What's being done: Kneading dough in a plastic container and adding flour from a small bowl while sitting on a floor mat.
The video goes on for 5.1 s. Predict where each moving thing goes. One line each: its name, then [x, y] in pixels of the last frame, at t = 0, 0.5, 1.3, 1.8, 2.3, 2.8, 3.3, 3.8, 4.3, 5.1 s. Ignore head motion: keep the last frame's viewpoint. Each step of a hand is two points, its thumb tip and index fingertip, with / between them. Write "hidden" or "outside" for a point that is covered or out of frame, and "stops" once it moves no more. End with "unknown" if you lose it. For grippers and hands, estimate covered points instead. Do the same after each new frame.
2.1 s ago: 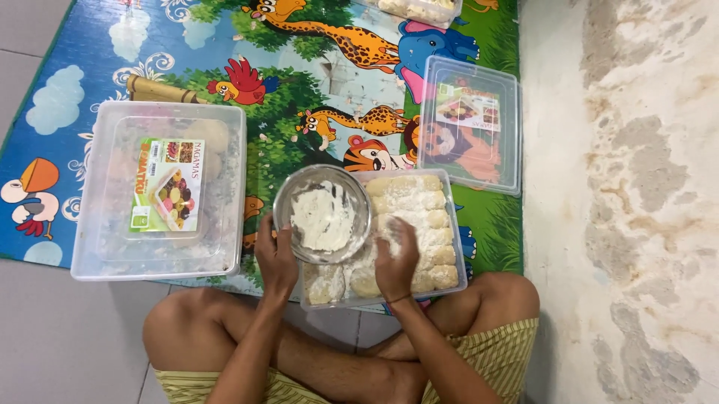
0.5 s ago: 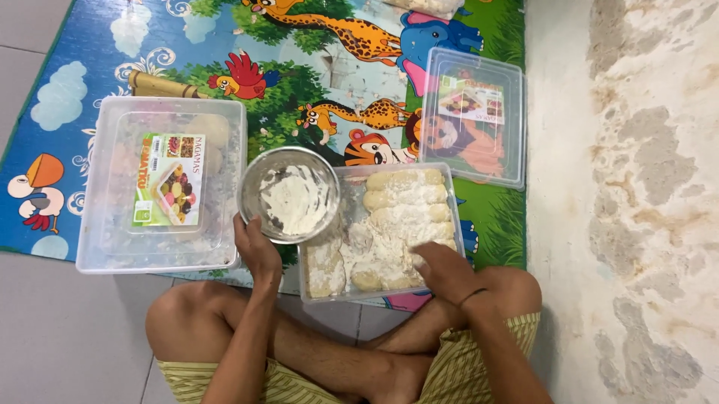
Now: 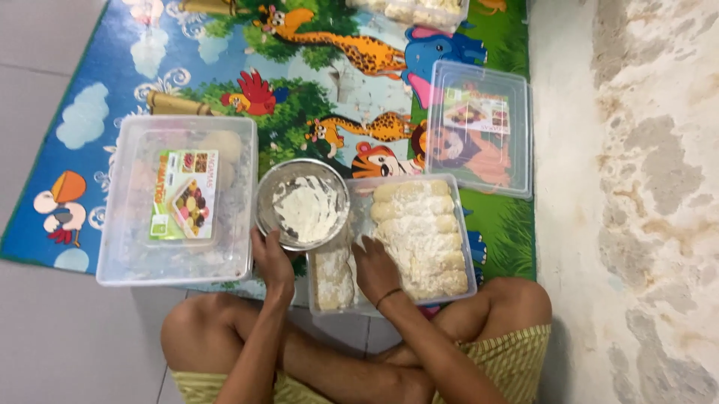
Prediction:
small steel flour bowl: [302, 204] [303, 134] [311, 135] stops
small flour-coated dough ball: hidden hidden [361, 261] [398, 258] [408, 261] [357, 254] [357, 253] [410, 252] [407, 245] [405, 251]
left hand: [274, 227]/[257, 218] [274, 142]/[264, 144] [297, 211]/[283, 200] [300, 232]/[295, 219] [298, 232]/[294, 221] [297, 233]/[293, 220] [306, 237]/[298, 220] [310, 238]/[301, 222] stops
right hand: [361, 264]/[355, 245] [361, 264]/[353, 243] [360, 265]/[358, 249] [402, 229]/[400, 243] [407, 232]/[409, 249] [393, 239]/[394, 229] [358, 262]/[356, 243] [415, 225]/[414, 240] [422, 233]/[404, 217] [414, 234]/[405, 225]

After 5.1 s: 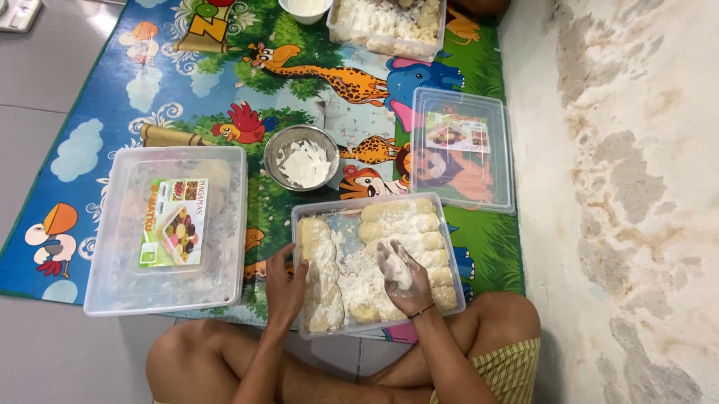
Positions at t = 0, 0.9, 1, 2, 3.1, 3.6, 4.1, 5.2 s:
small flour-coated dough ball: [397, 269] [345, 278] stops
large pale yellow dough piece: [321, 274] [321, 274] [321, 274] [320, 280] [322, 294] [323, 309] [324, 309] [323, 324]
left hand: [304, 260]/[294, 245] [299, 258]/[292, 244] [297, 259]/[293, 245] [293, 264]/[294, 248] stops
right hand: [405, 252]/[395, 243] [359, 267]/[361, 263] [352, 263]/[353, 259] [311, 243]/[312, 232] [310, 262]/[305, 260] [316, 284]/[310, 270] [309, 270]/[301, 251] [318, 326]/[312, 314]

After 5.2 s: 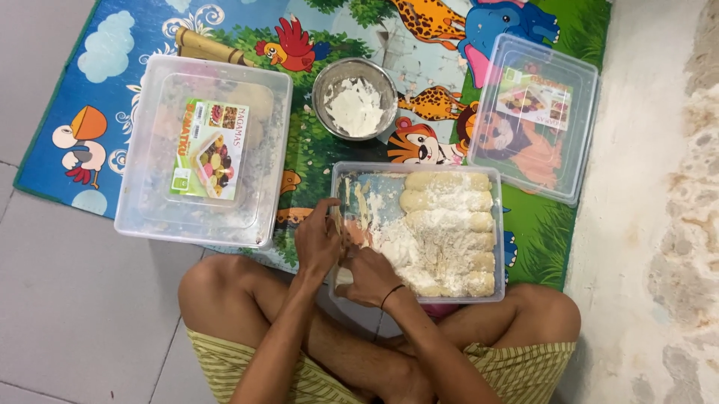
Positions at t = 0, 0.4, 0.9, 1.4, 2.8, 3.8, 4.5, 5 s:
large pale yellow dough piece: [352, 281] [353, 279] [361, 277] [379, 272] [501, 224] [455, 229] stops
right hand: [350, 284]/[342, 269] [341, 288]/[344, 270] [366, 287]/[363, 271] [380, 285]/[375, 269] [471, 237]/[490, 220] [498, 240]/[500, 239] [460, 236]/[465, 239] [366, 205]/[358, 192]

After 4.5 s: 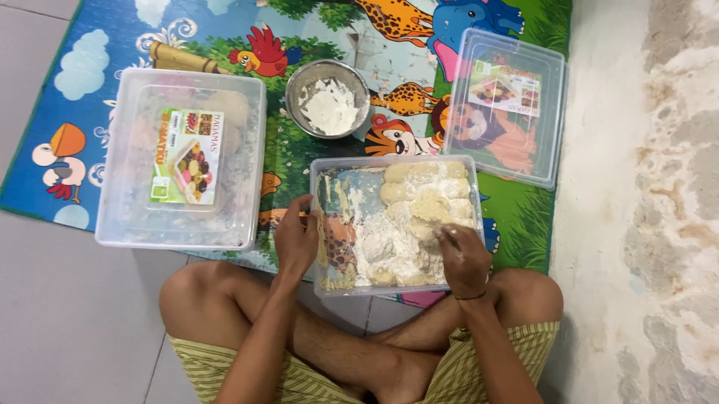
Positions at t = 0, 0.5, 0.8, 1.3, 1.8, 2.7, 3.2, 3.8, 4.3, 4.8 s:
right hand: [435, 227]/[440, 229] [345, 204]/[336, 191] [334, 199]/[331, 193] [341, 221]/[338, 210] [347, 226]/[345, 224] [322, 207]/[314, 198] [329, 233]/[313, 228] [333, 258]/[321, 261] [338, 271]/[318, 273] [340, 276]/[323, 280]

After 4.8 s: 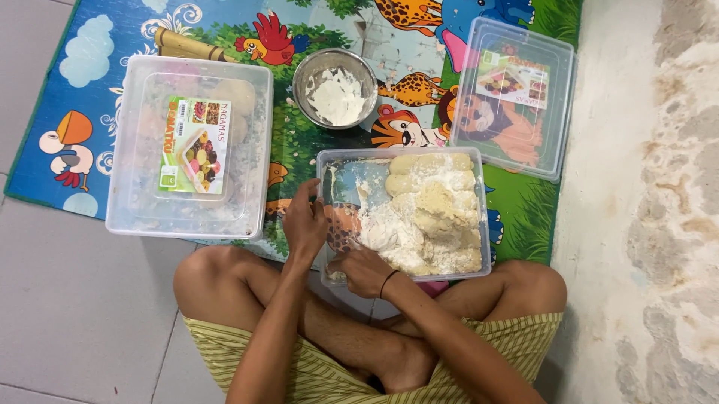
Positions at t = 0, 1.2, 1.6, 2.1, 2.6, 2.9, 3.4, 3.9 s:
right hand: [350, 266]/[332, 270] [356, 273]/[356, 279] [354, 272]/[347, 277] [353, 263]/[337, 262] [346, 270]/[340, 277] [353, 271]/[347, 275] [361, 269]/[363, 273] [365, 261]/[370, 267]

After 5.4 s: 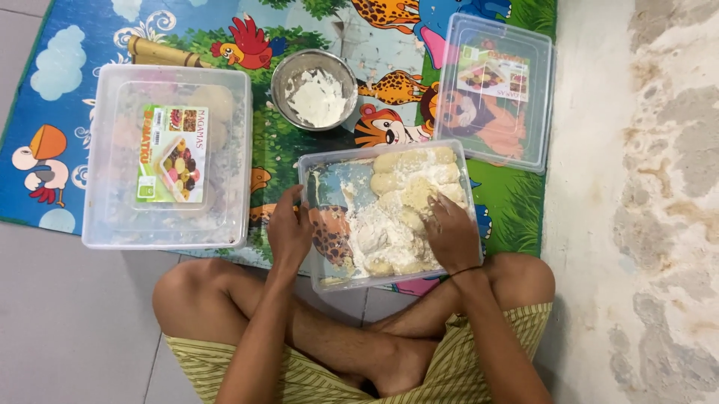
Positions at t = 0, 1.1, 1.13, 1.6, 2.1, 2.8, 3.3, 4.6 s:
small steel flour bowl: [315, 91] [315, 91] [315, 91] [315, 91] [314, 90] [444, 138] [454, 162] [457, 162]
small flour-coated dough ball: [371, 236] [382, 229] [381, 234] [351, 227] [342, 237] stops
right hand: [429, 213]/[436, 195] [385, 212]/[372, 210] [389, 209]/[373, 212] [338, 234]/[343, 218] [336, 107]/[358, 103] [480, 146]/[482, 123] [499, 164]/[493, 138] [499, 162]/[494, 143]

